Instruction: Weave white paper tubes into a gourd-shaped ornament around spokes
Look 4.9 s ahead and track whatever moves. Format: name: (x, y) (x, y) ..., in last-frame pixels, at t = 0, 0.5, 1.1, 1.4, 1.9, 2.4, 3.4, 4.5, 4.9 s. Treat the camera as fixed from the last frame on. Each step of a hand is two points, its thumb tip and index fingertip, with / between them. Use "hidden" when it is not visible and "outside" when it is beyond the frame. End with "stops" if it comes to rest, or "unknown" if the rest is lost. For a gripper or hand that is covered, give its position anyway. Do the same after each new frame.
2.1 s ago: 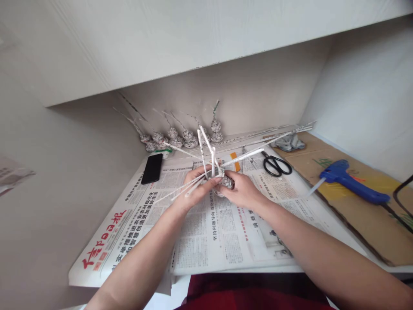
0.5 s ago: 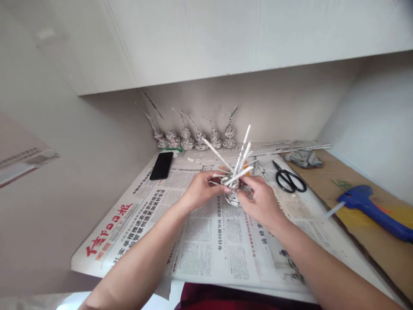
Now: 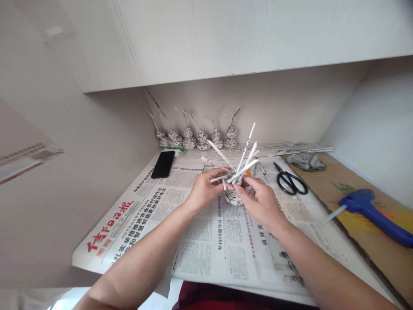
partly woven paper gourd with tube spokes: (233, 191) (232, 193) (234, 196) (234, 199) (232, 199) (230, 199) (231, 201) (229, 196) (227, 198)
left hand: (236, 187)/(233, 174) (241, 190)/(235, 172) (243, 196)/(239, 173) (245, 201)/(238, 184) (246, 198)/(235, 184) (242, 195)/(233, 183) (243, 195)/(233, 185) (242, 191)/(230, 181) (246, 195)/(230, 185)
right hand: (236, 185)/(235, 180) (238, 185)/(232, 178) (243, 176)/(244, 179) (243, 177)/(243, 182) (245, 176)/(247, 182) (239, 181)/(237, 182) (245, 176)/(247, 179) (239, 180)/(238, 179) (237, 183)/(237, 181)

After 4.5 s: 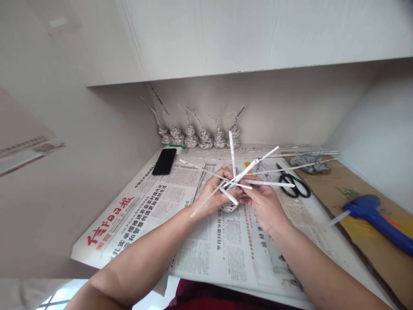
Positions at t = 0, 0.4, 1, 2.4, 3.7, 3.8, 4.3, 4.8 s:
left hand: (244, 192)/(232, 182) (247, 196)/(231, 185) (247, 197)/(227, 189) (246, 203)/(240, 182) (230, 197)/(238, 194) (227, 198)/(235, 195) (228, 203)/(233, 198) (236, 198)/(231, 195)
right hand: (241, 181)/(240, 180) (239, 183)/(238, 182) (238, 184)/(240, 185) (243, 182)/(245, 182) (240, 184)/(238, 189) stops

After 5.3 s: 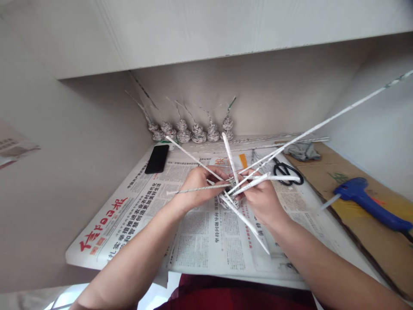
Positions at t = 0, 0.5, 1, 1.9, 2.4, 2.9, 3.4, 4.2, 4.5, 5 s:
left hand: (231, 184)/(226, 181) (226, 186)/(225, 183) (228, 186)/(224, 182) (232, 183)/(232, 183) (229, 184)/(236, 185) (227, 184)/(230, 186) (226, 185)/(230, 167) (232, 185)/(231, 173) (234, 183)/(231, 172) (228, 182)/(227, 174)
right hand: (233, 176)/(236, 180) (232, 180)/(238, 187) (228, 191)/(228, 179) (237, 174)/(242, 176) (237, 172)/(239, 176) (233, 179)/(239, 181) (233, 181)/(236, 182) (242, 188)/(234, 186) (240, 187)/(235, 184) (235, 184)/(238, 184)

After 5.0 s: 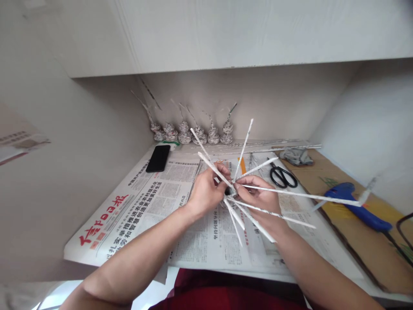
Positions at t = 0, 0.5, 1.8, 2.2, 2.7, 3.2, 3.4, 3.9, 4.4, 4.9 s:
left hand: (228, 181)/(227, 174) (236, 180)/(231, 181) (234, 183)/(234, 180) (225, 179)/(227, 178) (224, 181)/(225, 179) (220, 178)/(224, 177) (221, 178)/(224, 177) (221, 178)/(224, 178) (220, 179)/(225, 180) (221, 180)/(227, 181)
right hand: (235, 184)/(238, 184) (234, 186)/(237, 190) (238, 186)/(238, 189) (234, 183)/(235, 183) (239, 186)/(236, 181) (232, 179)/(231, 177) (235, 170)/(237, 173) (232, 177)/(237, 175) (232, 180)/(235, 177) (230, 181)/(233, 179)

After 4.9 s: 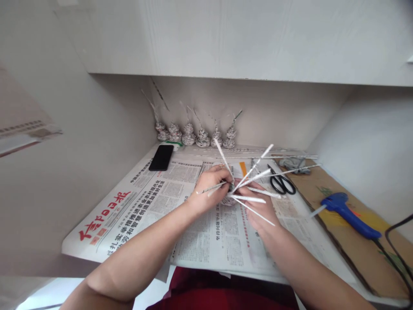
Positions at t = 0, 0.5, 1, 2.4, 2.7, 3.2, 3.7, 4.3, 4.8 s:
left hand: (226, 183)/(233, 184) (230, 183)/(232, 183) (234, 184)/(233, 183) (234, 186)/(235, 186) (232, 187)/(234, 187) (228, 181)/(229, 183) (229, 182)/(233, 182) (225, 180)/(231, 179) (228, 184)/(233, 183)
right hand: (235, 184)/(238, 182) (235, 185)/(236, 182) (236, 185)/(240, 184) (238, 187)/(239, 186) (237, 188)/(239, 188) (234, 190)/(234, 189) (236, 185)/(239, 183) (236, 188)/(235, 183) (236, 187)/(238, 184)

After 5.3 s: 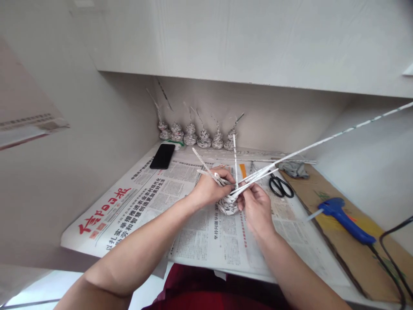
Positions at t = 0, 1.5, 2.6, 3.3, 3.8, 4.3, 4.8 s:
partly woven paper gourd with tube spokes: (228, 202) (223, 196) (223, 199) (227, 201) (227, 200) (220, 187) (219, 190)
left hand: (231, 187)/(234, 186) (227, 182)/(231, 183) (227, 182)/(227, 182) (229, 184)/(229, 187) (227, 180)/(235, 180) (217, 170)/(222, 169) (217, 173)/(225, 167)
right hand: (241, 182)/(243, 190) (232, 190)/(233, 185) (236, 186)/(238, 189) (237, 186)/(240, 187) (236, 184)/(237, 188) (227, 171)/(225, 169) (223, 179)/(223, 174)

